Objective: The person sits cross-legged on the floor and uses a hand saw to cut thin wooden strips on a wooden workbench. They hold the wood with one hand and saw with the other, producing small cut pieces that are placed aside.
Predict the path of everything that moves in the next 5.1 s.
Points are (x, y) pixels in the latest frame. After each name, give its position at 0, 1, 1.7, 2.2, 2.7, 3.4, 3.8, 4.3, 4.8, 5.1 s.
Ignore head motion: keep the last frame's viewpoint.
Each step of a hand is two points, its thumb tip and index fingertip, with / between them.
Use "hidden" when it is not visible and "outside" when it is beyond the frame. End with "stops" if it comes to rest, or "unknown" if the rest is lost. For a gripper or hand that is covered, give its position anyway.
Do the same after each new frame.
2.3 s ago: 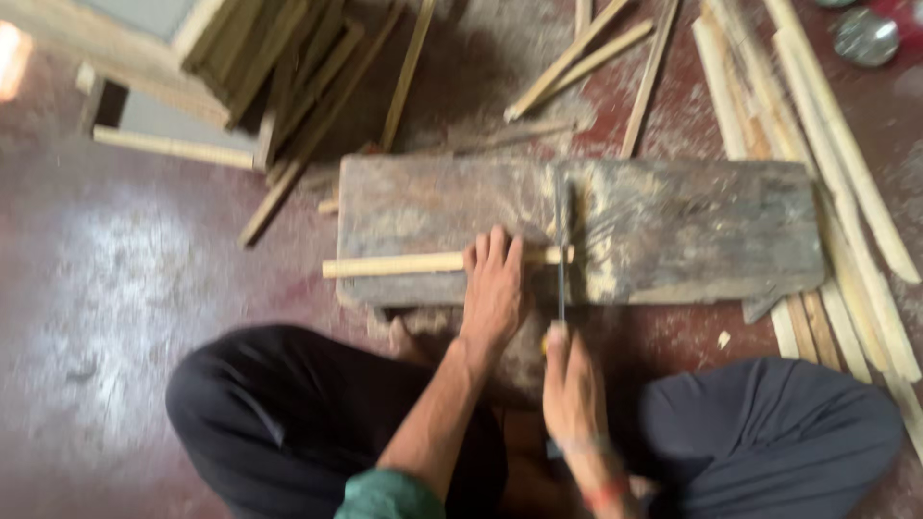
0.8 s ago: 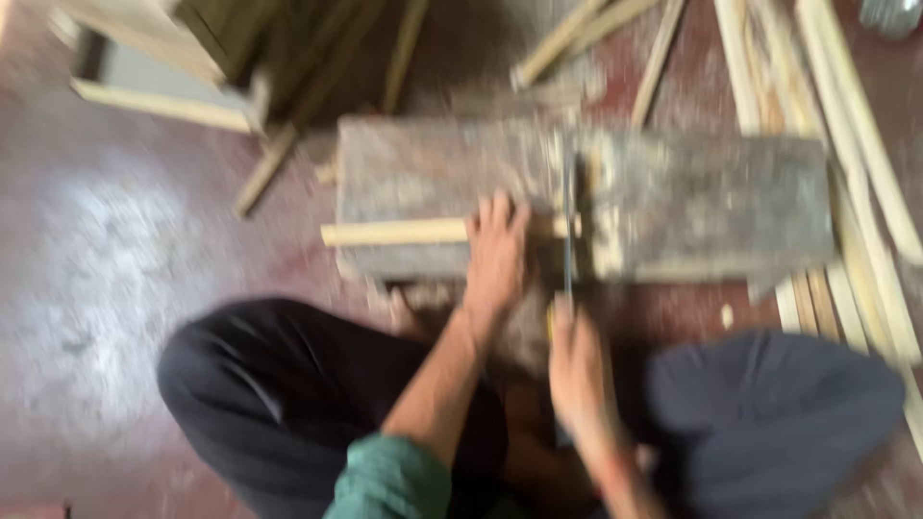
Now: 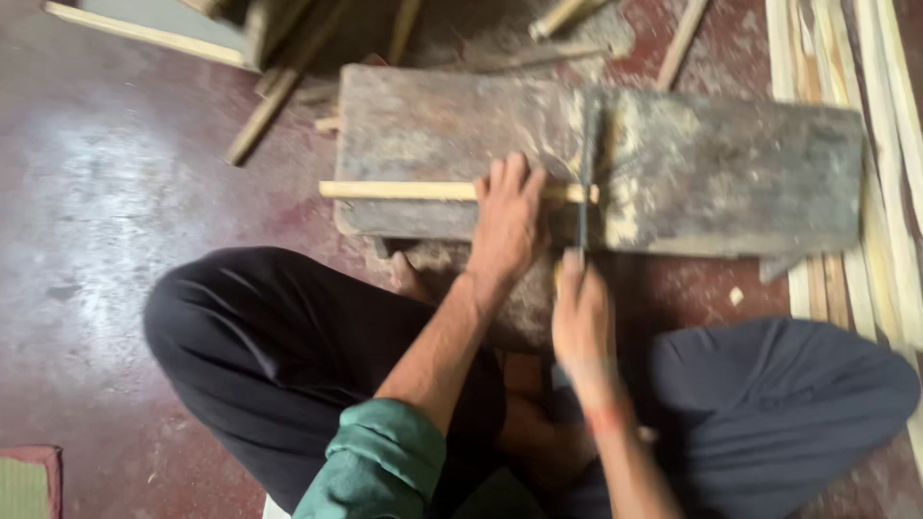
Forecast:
hand saw with wooden handle: (583, 231) (585, 198) (587, 201) (579, 294) (583, 191) (611, 286) (635, 293) (658, 223) stops
short wooden strip: (457, 190) (453, 181) (458, 189) (461, 193) (451, 172) (447, 206) (370, 170) (268, 103) (317, 127) (299, 156)
small wooden offcut: hidden hidden hidden hidden hidden (595, 147) (595, 147) (588, 148) outside outside
small wooden offcut: hidden hidden hidden hidden hidden hidden (560, 207) (557, 207) outside outside
left hand: (541, 234)/(542, 190) (535, 237)/(537, 183) (548, 242)/(543, 186) (539, 217)/(543, 177) (537, 225)/(539, 170) (533, 236)/(535, 183) (433, 130)/(434, 116) (272, 89)/(269, 81) (329, 119)/(325, 114) (330, 136)/(313, 109)
right hand: (570, 274)/(560, 291) (569, 260)/(564, 267) (575, 276)/(573, 279) (577, 299)/(565, 317) (568, 259)/(574, 260) (605, 326)/(596, 330) (625, 302)/(632, 294) (544, 210)/(564, 147) (619, 120)/(639, 78) (603, 291)/(608, 272)

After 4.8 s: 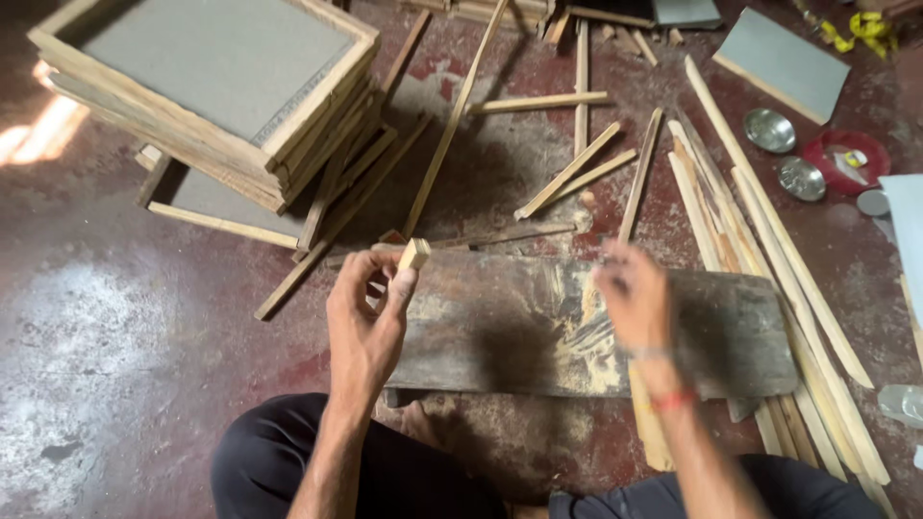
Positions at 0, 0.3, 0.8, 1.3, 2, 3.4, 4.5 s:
short wooden strip: (399, 277) (401, 297) (569, 373) (527, 368) (520, 333) (532, 381) (532, 386)
long wooden strip: (456, 115) (456, 115) (456, 115) (441, 109) (406, 67) (529, 306) (537, 315)
left hand: (412, 271)/(404, 267) (426, 284)/(414, 266) (576, 321)/(561, 299) (401, 231)/(378, 222) (376, 174)/(368, 150) (539, 480)/(520, 452) (541, 474)/(523, 453)
right hand: (597, 274)/(606, 247) (601, 409)/(601, 393) (559, 435)/(552, 419) (526, 348)/(526, 343) (487, 316)/(486, 313) (535, 406)/(510, 397) (541, 415)/(509, 401)

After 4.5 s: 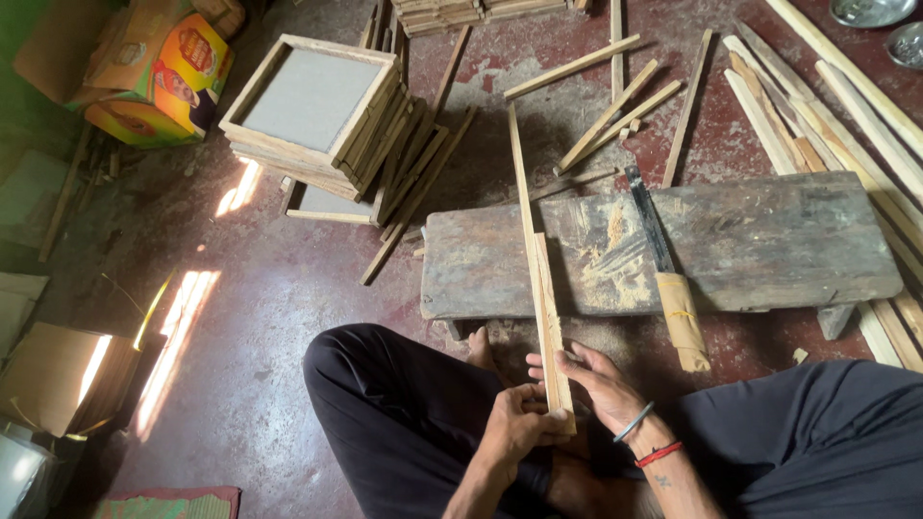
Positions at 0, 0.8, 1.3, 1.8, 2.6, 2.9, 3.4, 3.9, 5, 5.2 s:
short wooden strip: (555, 332) (562, 311) (583, 301) (546, 265) (550, 260) (549, 264) (535, 264) stops
long wooden strip: (531, 259) (553, 224) (633, 190) (632, 185) (643, 237) (633, 254) (622, 254) stops
left hand: (566, 410)/(559, 397) (570, 409)/(548, 385) (533, 409)/(533, 381) (464, 342)/(481, 326) (470, 284)/(467, 276) (466, 281)/(464, 276) (468, 278)/(466, 274) (461, 275)/(466, 266) (462, 268)/(468, 264) (463, 268)/(469, 267)
right hand: (557, 353)/(538, 347) (551, 350)/(545, 344) (577, 321)/(554, 318) (527, 285)/(529, 284) (546, 259)/(554, 265) (603, 269)/(602, 264) (587, 271)/(576, 249) (595, 268)/(588, 250) (583, 268)/(588, 249) (593, 268)/(595, 250)

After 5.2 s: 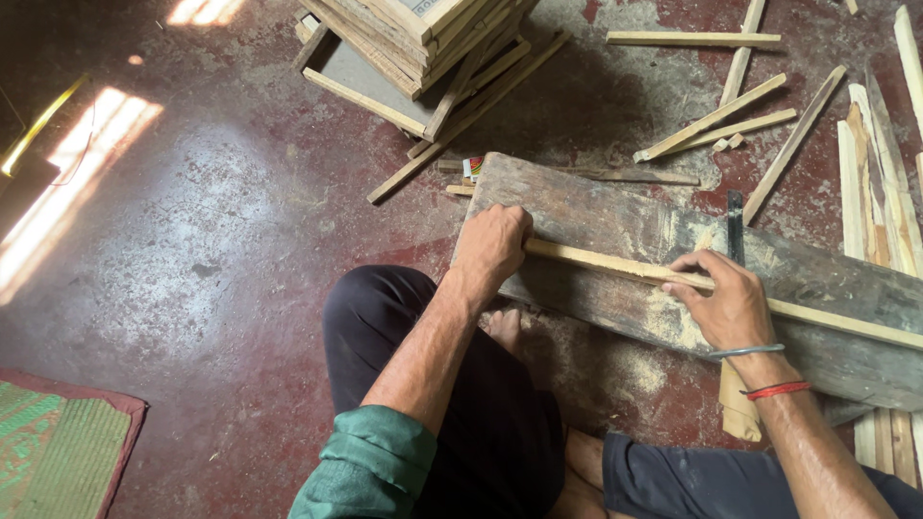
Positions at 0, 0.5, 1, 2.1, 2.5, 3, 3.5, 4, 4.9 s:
hand saw with wooden handle: (736, 259) (736, 259) (736, 259) (736, 259) (736, 259) (736, 259) (736, 259) (736, 259) (724, 325)
short wooden strip: (606, 262) (604, 262) (604, 260) (606, 265) (603, 260) (598, 263) (606, 267) (613, 267) (620, 274)
left hand: (518, 234)/(524, 235) (518, 236)/(523, 235) (514, 237)/(526, 232) (515, 234)/(525, 233) (517, 247)/(520, 232) (518, 250)/(521, 240) (511, 252)/(511, 234) (534, 254)/(541, 229) (624, 290)/(642, 265)
right hand: (665, 291)/(675, 273) (663, 293)/(670, 273) (679, 280)/(664, 265) (660, 295)/(661, 273) (661, 289)/(664, 269) (659, 296)/(660, 269) (714, 309)/(723, 286) (720, 304)/(723, 288) (696, 358)/(729, 335)

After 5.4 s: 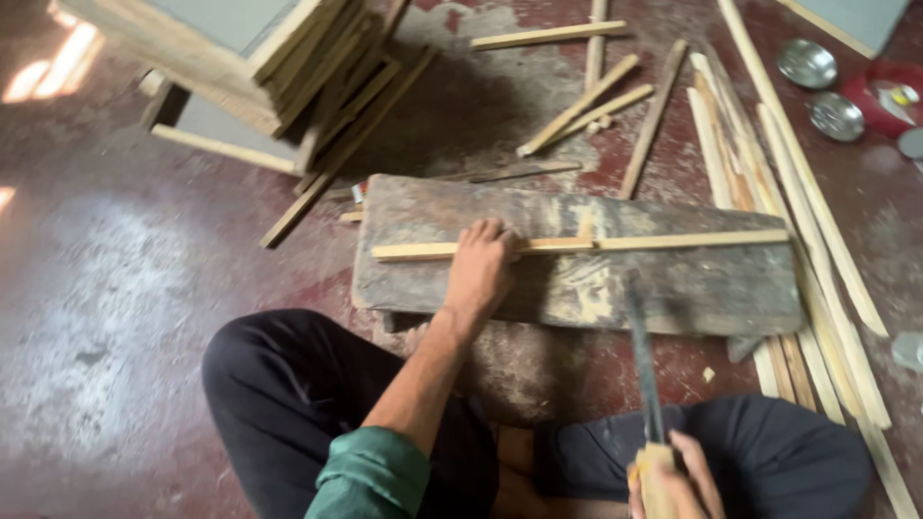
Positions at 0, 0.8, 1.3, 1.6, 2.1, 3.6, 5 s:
hand saw with wooden handle: (650, 411) (582, 242) (579, 247) (592, 248) (634, 205) (653, 257) (640, 245)
long wooden strip: (584, 245) (602, 251) (608, 254) (607, 255) (605, 250) (574, 250) (573, 250)
left hand: (508, 257)/(518, 243) (519, 253)/(529, 247) (513, 259)/(528, 248) (526, 271)/(531, 243) (542, 263)/(547, 244) (535, 265)/(538, 243) (532, 257)/(542, 246)
right hand: (651, 452)/(657, 429) (565, 259)/(574, 225) (569, 262)/(574, 229) (569, 262)/(572, 229) (573, 250)/(572, 222) (574, 305)/(582, 306) (586, 318)/(586, 304)

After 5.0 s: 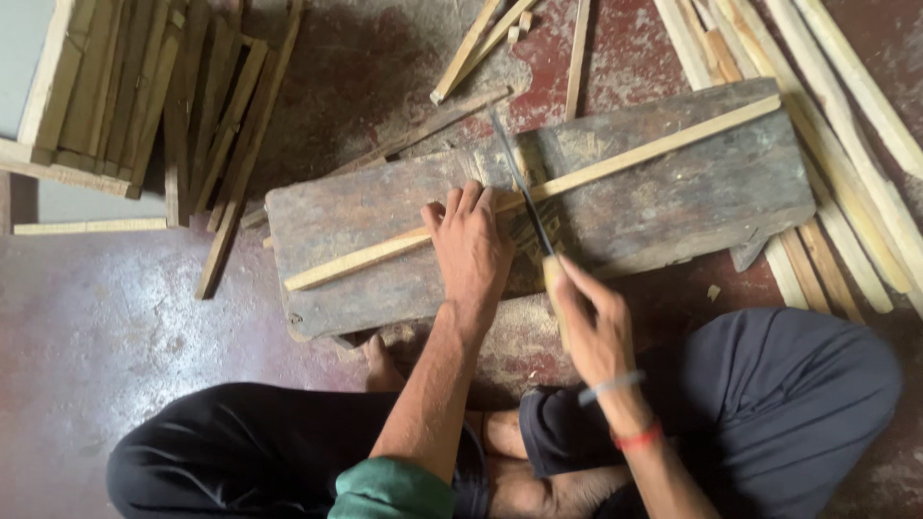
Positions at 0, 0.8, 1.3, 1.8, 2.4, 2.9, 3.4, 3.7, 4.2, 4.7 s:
hand saw with wooden handle: (545, 245) (556, 268) (541, 205) (561, 286) (560, 266) (547, 195) (560, 275) (561, 268) (541, 195) (560, 277)
short wooden strip: (407, 241) (412, 244) (411, 229) (418, 256) (413, 242) (412, 230) (413, 257) (413, 247) (411, 222) (407, 253)
long wooden strip: (534, 195) (545, 196) (553, 176) (552, 210) (547, 193) (562, 175) (546, 207) (549, 196) (548, 169) (536, 202)
left hand: (486, 221)/(495, 202) (503, 216)/(495, 177) (514, 218)/(507, 196) (509, 227)/(502, 195) (516, 215)/(507, 182) (494, 225)/(505, 195) (499, 211)/(507, 182) (515, 209)/(508, 175) (501, 211)/(502, 183) (502, 215)/(504, 192)
right hand: (562, 282)/(564, 258) (561, 272)/(566, 247) (551, 259)/(556, 240) (562, 283)/(565, 261) (569, 273)/(571, 249) (563, 260)/(564, 241) (561, 258)/(562, 234) (560, 248)/(560, 224) (553, 236)/(556, 218) (576, 298)/(580, 277)

